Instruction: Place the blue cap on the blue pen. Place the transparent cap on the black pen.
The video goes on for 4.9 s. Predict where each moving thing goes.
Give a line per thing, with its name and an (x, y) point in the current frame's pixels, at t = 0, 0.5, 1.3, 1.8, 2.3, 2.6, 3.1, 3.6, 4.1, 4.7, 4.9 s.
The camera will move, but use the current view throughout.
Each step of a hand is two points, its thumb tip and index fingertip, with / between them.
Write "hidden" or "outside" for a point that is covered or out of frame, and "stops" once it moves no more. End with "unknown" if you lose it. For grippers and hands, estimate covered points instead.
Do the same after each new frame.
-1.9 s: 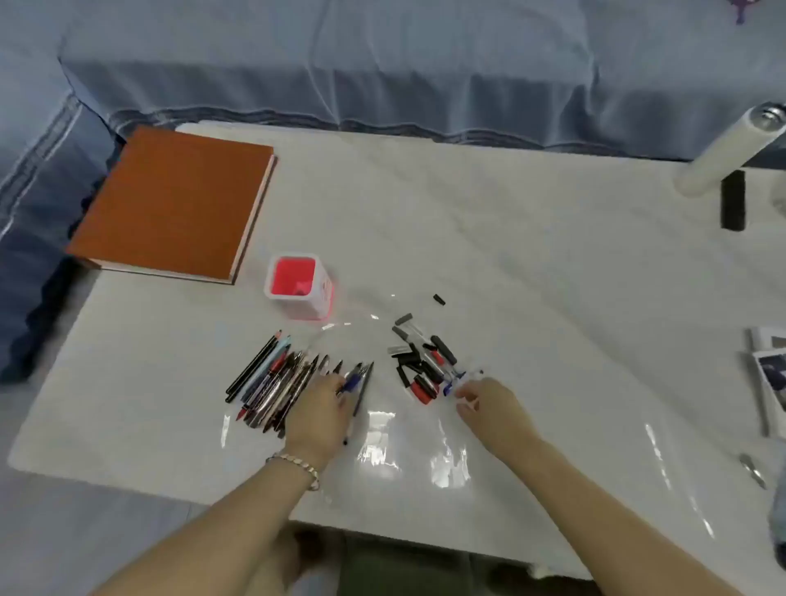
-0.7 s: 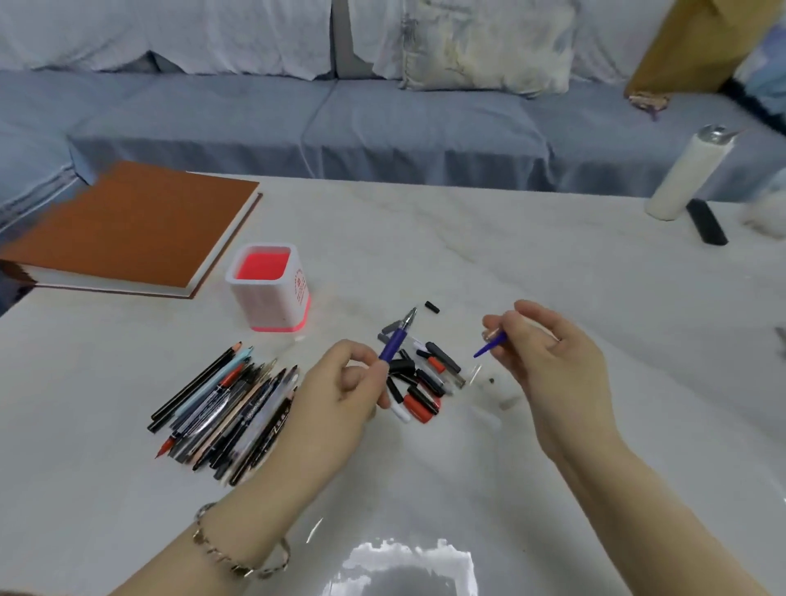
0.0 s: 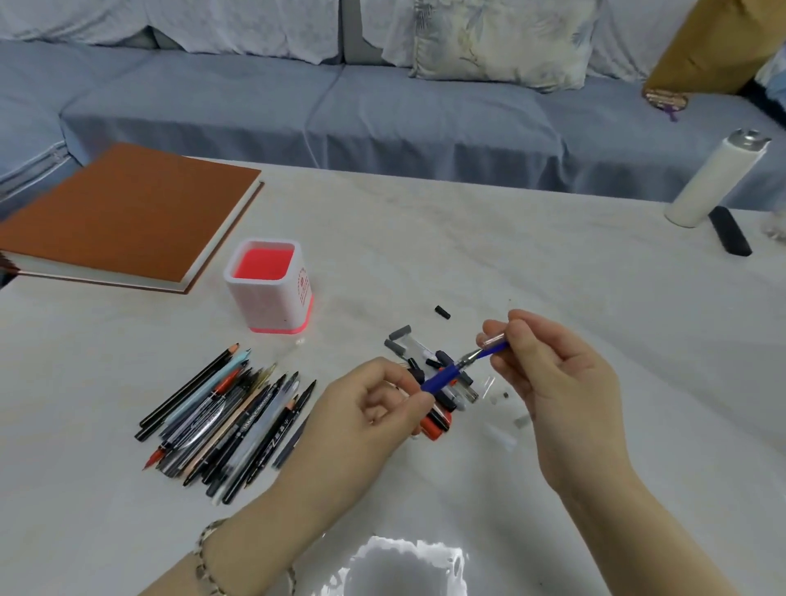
blue pen with clear barrel: (424, 391) (414, 410) (444, 458) (442, 447) stops
blue pen cap: (491, 347) (467, 386) (497, 462) (492, 449) stops
slim black gel pen: hidden hidden (355, 413) (344, 415) (398, 433) (400, 443) (413, 456) (434, 473) (407, 454) (354, 430) (336, 428)
short transparent cap: hidden hidden (501, 396) (507, 394) (496, 396) (476, 410) (473, 443) (484, 462) (493, 441) hidden hidden
left hand: (431, 392)/(426, 397) (424, 413)/(431, 409) (355, 417)/(350, 417) (341, 420)/(347, 417) (396, 438)/(411, 430) (399, 450)/(408, 437) (412, 465)/(422, 447) (425, 479)/(429, 472) (401, 450)/(414, 444) (356, 431)/(364, 427) (339, 431)/(347, 427)
right hand: (512, 320)/(506, 312) (485, 376)/(466, 364) (484, 481)/(475, 454) (495, 389)/(492, 381) (481, 386)/(470, 387) (460, 402)/(447, 402) (450, 448)/(442, 443) (458, 467)/(454, 466) (476, 441)/(473, 443) (464, 395)/(456, 387) (424, 394)/(420, 382)

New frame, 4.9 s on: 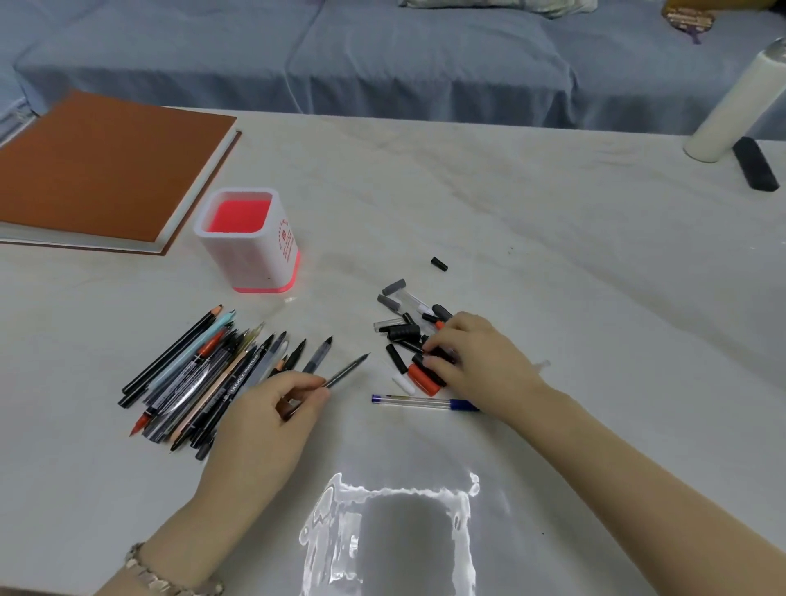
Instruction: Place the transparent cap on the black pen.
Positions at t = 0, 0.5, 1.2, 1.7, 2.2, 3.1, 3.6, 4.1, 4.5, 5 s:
slim black gel pen: (324, 387) (331, 381) (320, 359) (338, 358) (362, 368) (388, 357) (403, 369) (401, 382) (392, 380) (388, 380)
slim transparent cap: (483, 332) (483, 332) (483, 332) (483, 332) (483, 332) (505, 303) (483, 334) (470, 353) (464, 357) (503, 329)
large red cap: (422, 380) (436, 378) (452, 376) stops
dark gray long cap: (443, 313) (459, 307) hidden hidden (462, 307) stops
small red cap: (448, 325) (460, 317) hidden hidden (407, 358) stops
left hand: (328, 390)/(335, 386) (339, 382)/(346, 382) (332, 363)/(337, 360) (346, 362)/(352, 357) (364, 374)/(373, 371) (387, 362)/(399, 360) (402, 376)/(413, 370) (410, 394)/(421, 372) (390, 393)/(399, 381) (393, 390)/(405, 368)
right hand: (419, 349)/(415, 338) (442, 357)/(435, 350) (429, 326)/(427, 299) (441, 305)/(428, 297) (507, 359)/(499, 346) (503, 314)/(501, 318) (496, 334)/(478, 339) (487, 351)/(468, 358) (461, 378)/(464, 356) (497, 350)/(486, 331)

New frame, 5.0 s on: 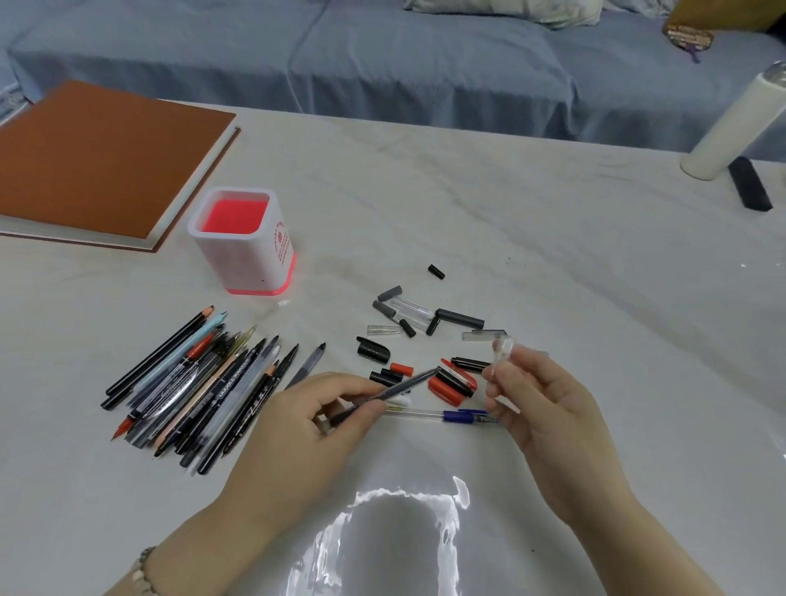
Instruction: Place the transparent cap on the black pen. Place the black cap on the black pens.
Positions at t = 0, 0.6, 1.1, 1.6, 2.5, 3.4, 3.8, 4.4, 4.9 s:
slim black gel pen: (383, 396) (388, 404) (413, 426) (430, 429) (417, 437) stops
black pen with gray grip: (305, 369) (305, 369) (305, 369) (305, 369) (308, 365) (368, 379) (385, 417) (387, 453) (378, 455)
slim transparent cap: (502, 348) (474, 368) (467, 409) (470, 418) (475, 435) stops
frosted translucent cap: (411, 316) (411, 316) (411, 316) (411, 316) (413, 313) (476, 361) (472, 387) (464, 428) (452, 429)
left hand: (386, 402)/(400, 382) (390, 411)/(398, 403) (399, 427)/(413, 428) (375, 397)/(365, 408) (310, 363)/(325, 361) (387, 393)/(405, 380) (391, 421)/(406, 404) (397, 450)/(404, 432) (383, 436)/(385, 451)
right hand: (493, 364)/(483, 345) (470, 368)/(482, 352) (442, 418)/(441, 409) (446, 434)/(433, 431) (421, 298)/(414, 291) (501, 361)/(477, 356) (476, 381)/(468, 375) (437, 419)/(432, 430) (412, 431)/(408, 434)

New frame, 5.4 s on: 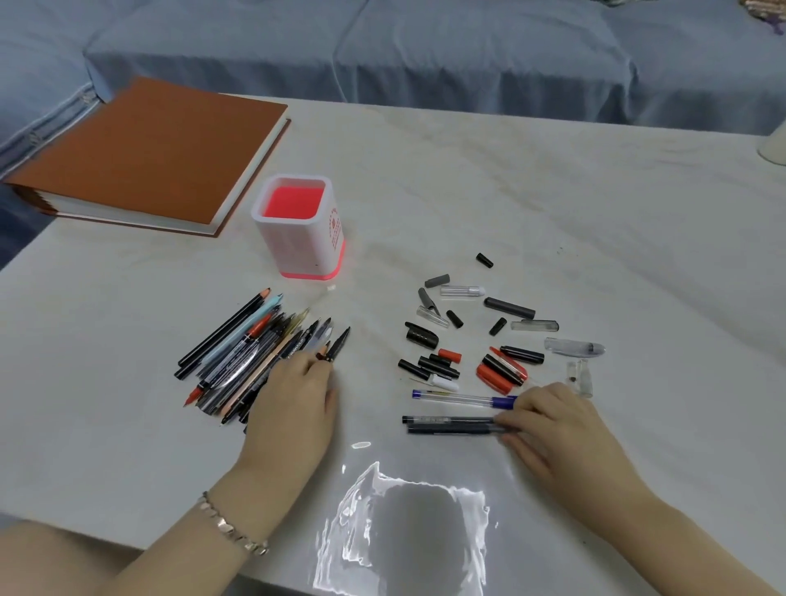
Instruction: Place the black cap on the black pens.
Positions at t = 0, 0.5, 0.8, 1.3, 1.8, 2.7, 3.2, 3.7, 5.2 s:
black pen with gray grip: (467, 429) (464, 462) stops
black twin-tip marker: (327, 359) (326, 362) (349, 362) (376, 365) (418, 405) (421, 398) (336, 364) (365, 367) (393, 345)
black cap with straight clip: (438, 367) (427, 363) (434, 368) (495, 331) (508, 367) (516, 385) (475, 373) (435, 379) (435, 379)
small black cap: (497, 326) (497, 326) (497, 326) (497, 326) (497, 326) (497, 326) (497, 326) (497, 326) (479, 371)
left hand: (324, 404)/(325, 388) (321, 362)/(331, 338) (359, 363)/(366, 363) (387, 370)/(390, 365) (430, 403)/(435, 403) (433, 397)/(449, 397) (348, 363)/(357, 368) (377, 359)/(387, 356) (382, 330)/(395, 332)
right hand: (503, 432)/(496, 429) (425, 347)/(417, 339) (433, 361)/(442, 349) (493, 344)/(490, 327) (507, 371)/(495, 355) (505, 391)/(489, 370) (476, 374)/(464, 365) (536, 340)/(521, 332) (455, 376)/(464, 365)

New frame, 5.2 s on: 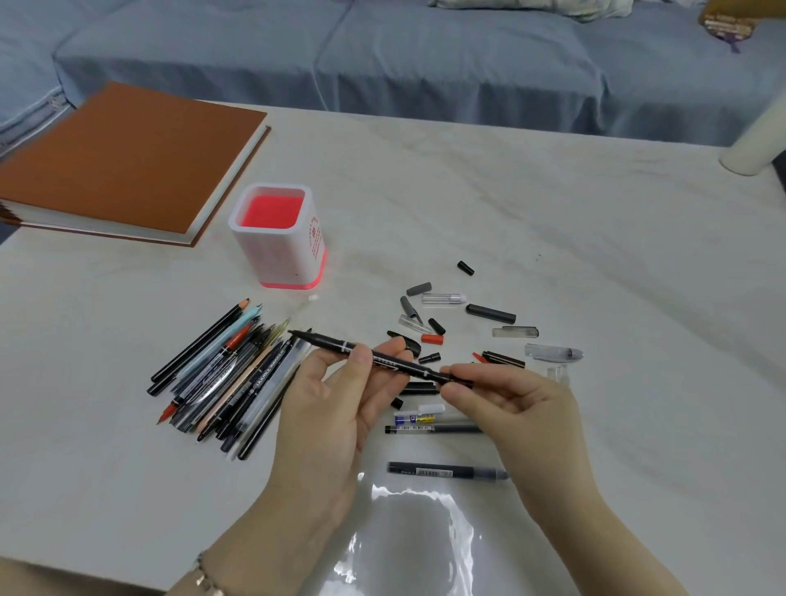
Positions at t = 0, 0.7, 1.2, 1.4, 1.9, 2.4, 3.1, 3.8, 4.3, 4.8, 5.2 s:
black twin-tip marker: (372, 358) (383, 388) (321, 365) (326, 367) (352, 366) (368, 369) (379, 382) (303, 371) (352, 369) (397, 379) (417, 407)
glossy black marker cap: (504, 360) (504, 360) (504, 360) (504, 360) (504, 360) (504, 360) (504, 360) (504, 360) (499, 360) (506, 352) (521, 348)
small black cap: (459, 381) (455, 409) (444, 370) stops
small black cap: (436, 326) (436, 326) (436, 326) (443, 339) (464, 379) (457, 390) (456, 395) (462, 394) stops
left hand: (363, 341)/(376, 343) (373, 374)/(380, 367) (324, 354)/(327, 348) (328, 355)/(334, 355) (351, 353)/(353, 356) (365, 354)/(371, 359) (385, 374)/(390, 371) (301, 354)/(307, 353) (354, 354)/(360, 355) (404, 378)/(422, 371) (432, 405)/(447, 400)
right hand: (437, 386)/(445, 375) (440, 417)/(431, 411) (438, 326)/(434, 320) (432, 313)/(435, 313) (468, 379)/(458, 372) (445, 398)/(453, 380) (443, 399)/(430, 393) (428, 378)/(418, 357) (505, 350)/(495, 339) (496, 341)/(487, 319) (517, 341)/(533, 331)

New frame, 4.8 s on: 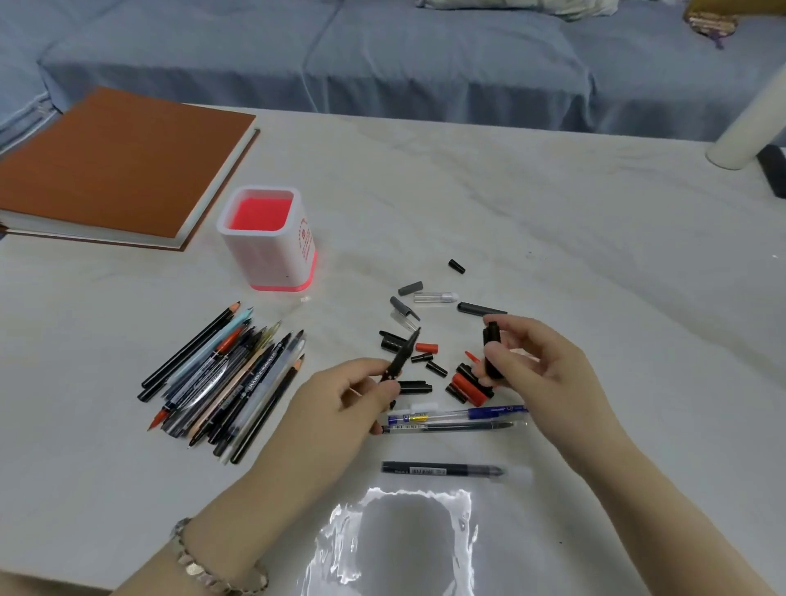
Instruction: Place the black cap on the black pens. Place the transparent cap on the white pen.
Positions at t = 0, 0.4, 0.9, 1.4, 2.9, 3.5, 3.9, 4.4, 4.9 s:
black twin-tip marker: (387, 379) (407, 406) (416, 418) (388, 384) (377, 380) (381, 400) (432, 416) (452, 440) (447, 451)
glossy black marker cap: (493, 349) (505, 344) (456, 383) (413, 343) (334, 361) (335, 390) (430, 388) (493, 434) (482, 454)
small black cap: (457, 265) (457, 265) (457, 265) (457, 265) (470, 407) (457, 415) (437, 464) (389, 453) (394, 449)
left hand: (394, 377)/(411, 370) (423, 403)/(436, 398) (432, 413)/(446, 413) (401, 372)/(408, 385) (372, 361)/(365, 354) (386, 389)/(374, 382) (447, 405)/(459, 383) (298, 411)/(304, 393) (289, 407)/(282, 379)
right hand: (485, 338)/(475, 317) (505, 337)/(520, 328) (455, 375)/(461, 361) (416, 337)/(417, 320) (456, 416)/(457, 402) (451, 419)/(446, 420) (436, 438)/(443, 385) (486, 440)/(480, 423) (459, 484)/(459, 433)

